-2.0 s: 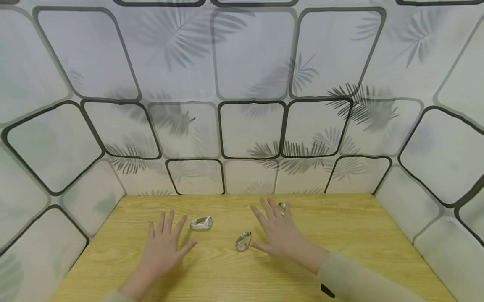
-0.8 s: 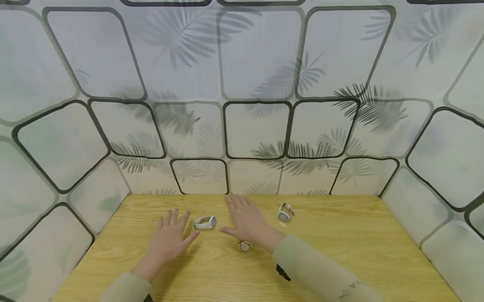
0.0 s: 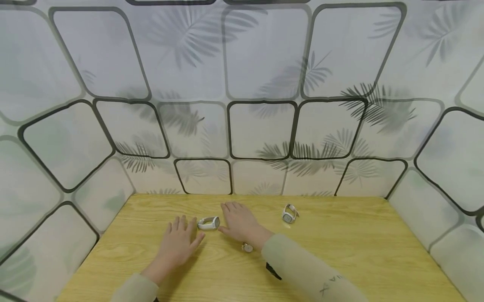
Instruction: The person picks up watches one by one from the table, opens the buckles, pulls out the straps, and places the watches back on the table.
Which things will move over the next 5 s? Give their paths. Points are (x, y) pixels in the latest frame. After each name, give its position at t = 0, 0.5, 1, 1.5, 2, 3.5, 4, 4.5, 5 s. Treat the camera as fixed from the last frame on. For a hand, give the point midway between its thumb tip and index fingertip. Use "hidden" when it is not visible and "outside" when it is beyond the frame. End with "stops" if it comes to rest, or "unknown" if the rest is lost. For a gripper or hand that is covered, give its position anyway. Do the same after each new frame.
white strap wristwatch: (209, 223) (209, 223) (209, 224) (209, 226) (210, 227) (226, 219) (235, 221) (241, 225) (248, 231)
left hand: (200, 226) (201, 226) (202, 227) (204, 227) (205, 225) (222, 219) (232, 221) (239, 223) (244, 225)
right hand: (220, 216) (219, 219) (218, 222) (218, 226) (218, 227) (231, 224) (240, 225) (247, 226) (252, 234)

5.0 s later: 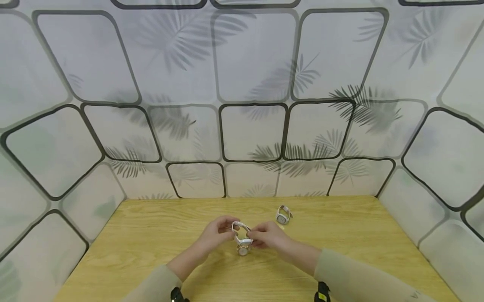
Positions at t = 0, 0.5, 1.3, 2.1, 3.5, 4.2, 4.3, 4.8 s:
white strap wristwatch: (242, 233) (247, 240) (252, 245) (252, 250) stops
left hand: (238, 227) (241, 233) (245, 239) (245, 245) stops
right hand: (246, 236) (252, 244) (257, 245) (255, 245) (252, 250) (250, 245) stops

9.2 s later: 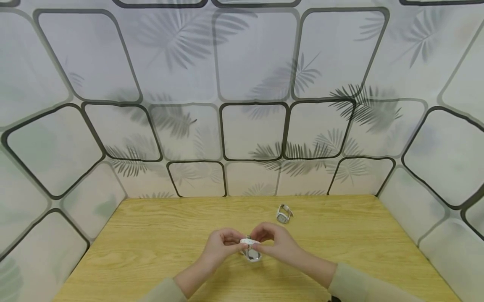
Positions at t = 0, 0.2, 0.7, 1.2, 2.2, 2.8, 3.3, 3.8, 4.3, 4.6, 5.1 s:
left hand: (247, 241) (247, 242) (248, 242) (248, 242) (248, 250) stops
right hand: (251, 241) (249, 242) (249, 245) (250, 244) (250, 249) stops

